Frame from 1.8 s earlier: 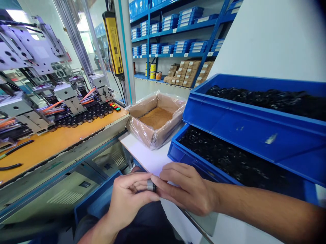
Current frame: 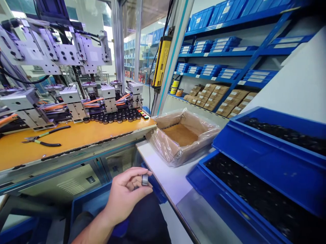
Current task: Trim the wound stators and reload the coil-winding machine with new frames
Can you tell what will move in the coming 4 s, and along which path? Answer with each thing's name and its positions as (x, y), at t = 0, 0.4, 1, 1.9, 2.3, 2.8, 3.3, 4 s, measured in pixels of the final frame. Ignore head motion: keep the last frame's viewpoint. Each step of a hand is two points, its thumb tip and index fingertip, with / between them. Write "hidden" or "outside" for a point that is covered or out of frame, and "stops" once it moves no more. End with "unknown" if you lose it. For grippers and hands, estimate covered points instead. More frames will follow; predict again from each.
steel stator core: (145, 180) (161, 184) (187, 197) (186, 199) (186, 199) (187, 199) (198, 204) (201, 199)
black plastic stator end cap: hidden (238, 145) (194, 200) (191, 202) (191, 201) (192, 203) (198, 200) (199, 193)
left hand: (152, 190)/(149, 173) (169, 197)/(164, 177) (194, 213)/(191, 189) (194, 215)/(190, 191) (194, 214)/(191, 192) (198, 213)/(192, 193) (193, 211)/(202, 197) (189, 200)/(190, 182)

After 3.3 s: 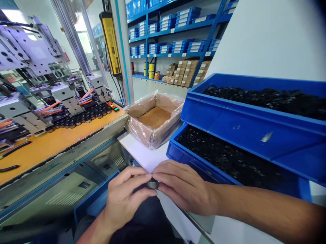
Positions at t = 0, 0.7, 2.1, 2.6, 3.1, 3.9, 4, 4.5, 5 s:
steel stator core: hidden hidden hidden hidden (155, 117) (139, 182) (142, 181) (150, 176) (149, 181)
black plastic stator end cap: hidden hidden hidden hidden hidden (150, 183) (153, 179) (154, 176) (154, 183)
left hand: (153, 190)/(154, 176) (147, 182)/(148, 165) (136, 117)/(134, 116) unknown
right hand: (161, 183)/(153, 180) (157, 180)/(150, 174) (196, 151)/(187, 153) unknown

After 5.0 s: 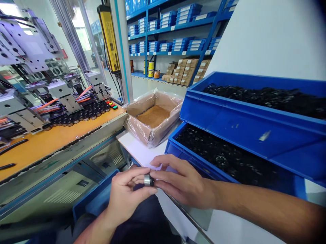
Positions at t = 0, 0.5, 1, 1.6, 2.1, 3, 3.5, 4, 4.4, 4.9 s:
steel stator core: (147, 180) (148, 184) (148, 184) (148, 183) (151, 186) (126, 176) (111, 166) (116, 171) (143, 181) (134, 190)
black plastic stator end cap: (152, 181) (152, 185) (153, 185) (153, 184) (154, 188) hidden hidden hidden hidden hidden
black plastic stator end cap: hidden hidden hidden hidden hidden hidden hidden (177, 122) (147, 182) (138, 192)
left hand: (157, 191)/(152, 170) (160, 197)/(154, 174) (159, 197)/(154, 174) (159, 196)/(153, 173) (164, 200)/(159, 177) (128, 178)/(127, 176) (117, 170)/(109, 160) (124, 178)/(118, 162) (152, 193)/(147, 171) (146, 203)/(138, 179)
right hand: (157, 181)/(153, 175) (161, 188)/(152, 182) (159, 187)/(153, 180) (159, 188)/(153, 179) (162, 193)/(152, 181) unknown

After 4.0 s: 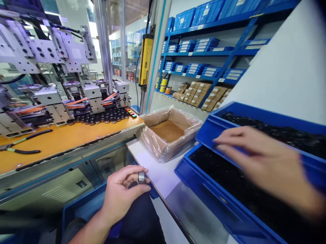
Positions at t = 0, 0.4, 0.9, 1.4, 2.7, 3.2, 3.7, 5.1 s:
steel stator core: (142, 178) (171, 194) (166, 201) outside (7, 204) (96, 127) hidden hidden
black plastic stator end cap: (214, 144) (178, 197) (173, 205) outside (10, 198) (96, 125) hidden hidden
black-handled cutting pliers: (14, 145) (14, 145) (14, 145) (14, 145) (14, 145) (14, 145) (14, 145) outside
left hand: (149, 187)/(145, 170) (178, 209)/(175, 185) (176, 219)/(171, 192) outside/(87, 238) (8, 209)/(19, 195) unknown
right hand: (212, 153)/(206, 154) (181, 193)/(176, 191) (180, 210)/(173, 201) outside (2, 210)/outside (97, 132)/(94, 128) (47, 148)/(42, 133) outside

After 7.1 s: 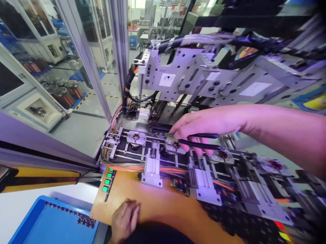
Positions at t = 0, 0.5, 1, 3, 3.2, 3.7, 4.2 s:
black-handled cutting pliers: (184, 140) (216, 148) (214, 147) outside outside outside hidden
left hand: (136, 209)/(139, 202) (134, 210)/(130, 203) (134, 207)/(131, 198) unknown
right hand: (171, 145)/(185, 151) (200, 149)/(210, 151) (196, 149)/(210, 158) outside outside outside unknown

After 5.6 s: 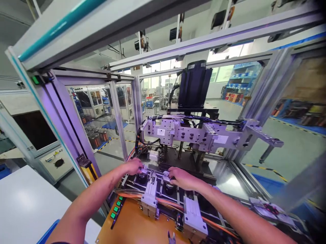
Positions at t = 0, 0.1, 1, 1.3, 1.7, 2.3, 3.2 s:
copper-wound stator: (142, 168) (142, 169) (135, 227) (138, 227) stops
copper-wound stator: (169, 175) (168, 176) (143, 233) stops
copper-wound stator: (212, 187) (212, 187) (212, 187) (212, 187) (212, 186) (208, 186) (139, 225)
copper-wound stator: (268, 209) (268, 209) (268, 209) (264, 203) (266, 206) (267, 206) (146, 233)

